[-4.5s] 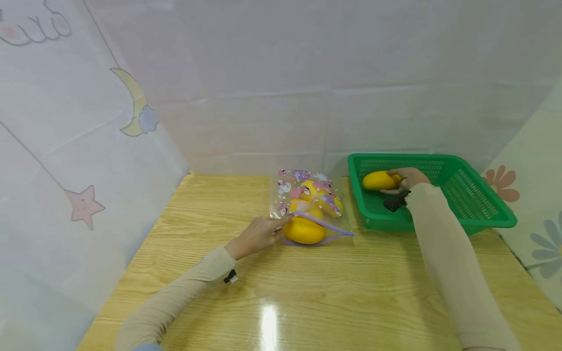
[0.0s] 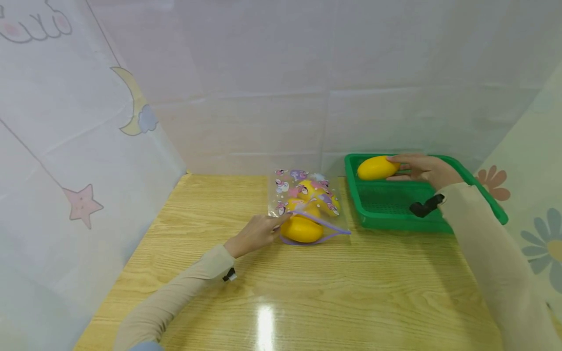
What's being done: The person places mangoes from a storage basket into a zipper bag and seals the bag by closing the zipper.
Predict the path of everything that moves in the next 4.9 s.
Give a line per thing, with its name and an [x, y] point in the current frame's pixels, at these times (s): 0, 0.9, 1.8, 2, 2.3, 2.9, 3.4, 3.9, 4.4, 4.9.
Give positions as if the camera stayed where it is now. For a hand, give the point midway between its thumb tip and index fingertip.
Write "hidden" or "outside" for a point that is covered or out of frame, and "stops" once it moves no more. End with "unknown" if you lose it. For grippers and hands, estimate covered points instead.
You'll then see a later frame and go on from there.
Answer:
yellow mango: hidden [374, 170] [372, 173] [372, 173] [370, 175] [368, 179] [366, 181] [364, 184] [361, 187] [358, 190]

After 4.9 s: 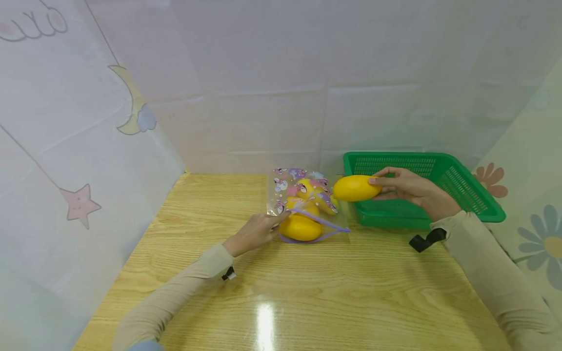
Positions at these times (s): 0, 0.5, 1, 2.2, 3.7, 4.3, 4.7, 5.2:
yellow mango: [357, 188] [353, 192] [347, 199] [334, 216] [320, 232] [314, 238] [312, 241] [310, 244]
right hand: [379, 181] [376, 189] [371, 197] [356, 212] [340, 228] [334, 235] [333, 238] [329, 241]

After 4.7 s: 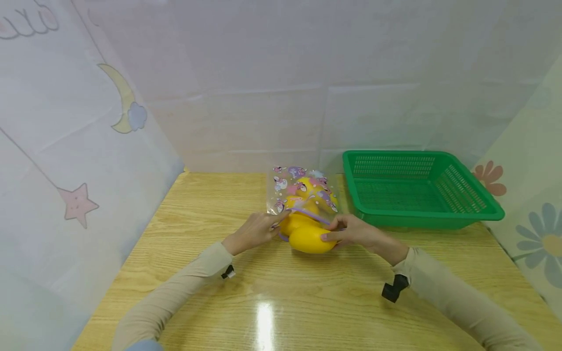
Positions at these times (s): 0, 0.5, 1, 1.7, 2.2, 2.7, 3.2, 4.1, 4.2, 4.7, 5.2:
yellow mango: [313, 240] [310, 243] [309, 240] [306, 237] [304, 236] [302, 233] [301, 233] [301, 231] stops
right hand: [333, 237] [329, 240] [328, 239] [323, 235] [321, 234] [319, 232] [320, 232] [320, 229] [320, 228] stops

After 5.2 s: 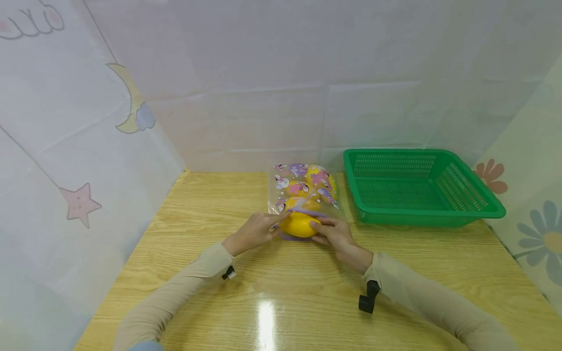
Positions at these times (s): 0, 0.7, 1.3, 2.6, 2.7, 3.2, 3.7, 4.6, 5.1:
right hand: [320, 223] [320, 225] [323, 227] [326, 231] [326, 231] [327, 230] [332, 230] [347, 230] [346, 227]

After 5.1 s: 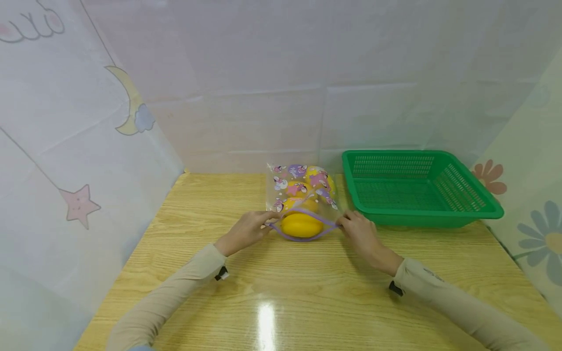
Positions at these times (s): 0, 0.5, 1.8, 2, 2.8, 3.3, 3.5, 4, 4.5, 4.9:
yellow mango: [301, 224] [300, 214] [303, 200] stops
clear cartoon-printed zipper bag with mangoes: [303, 201] [304, 197] [306, 190] stops
left hand: [282, 224] [278, 218] [272, 205] [272, 206] [273, 205] [271, 203] [270, 202] stops
right hand: [345, 228] [347, 213] [358, 194] [358, 195] [357, 200] [357, 198] [359, 198] [359, 197] [347, 195] [329, 194]

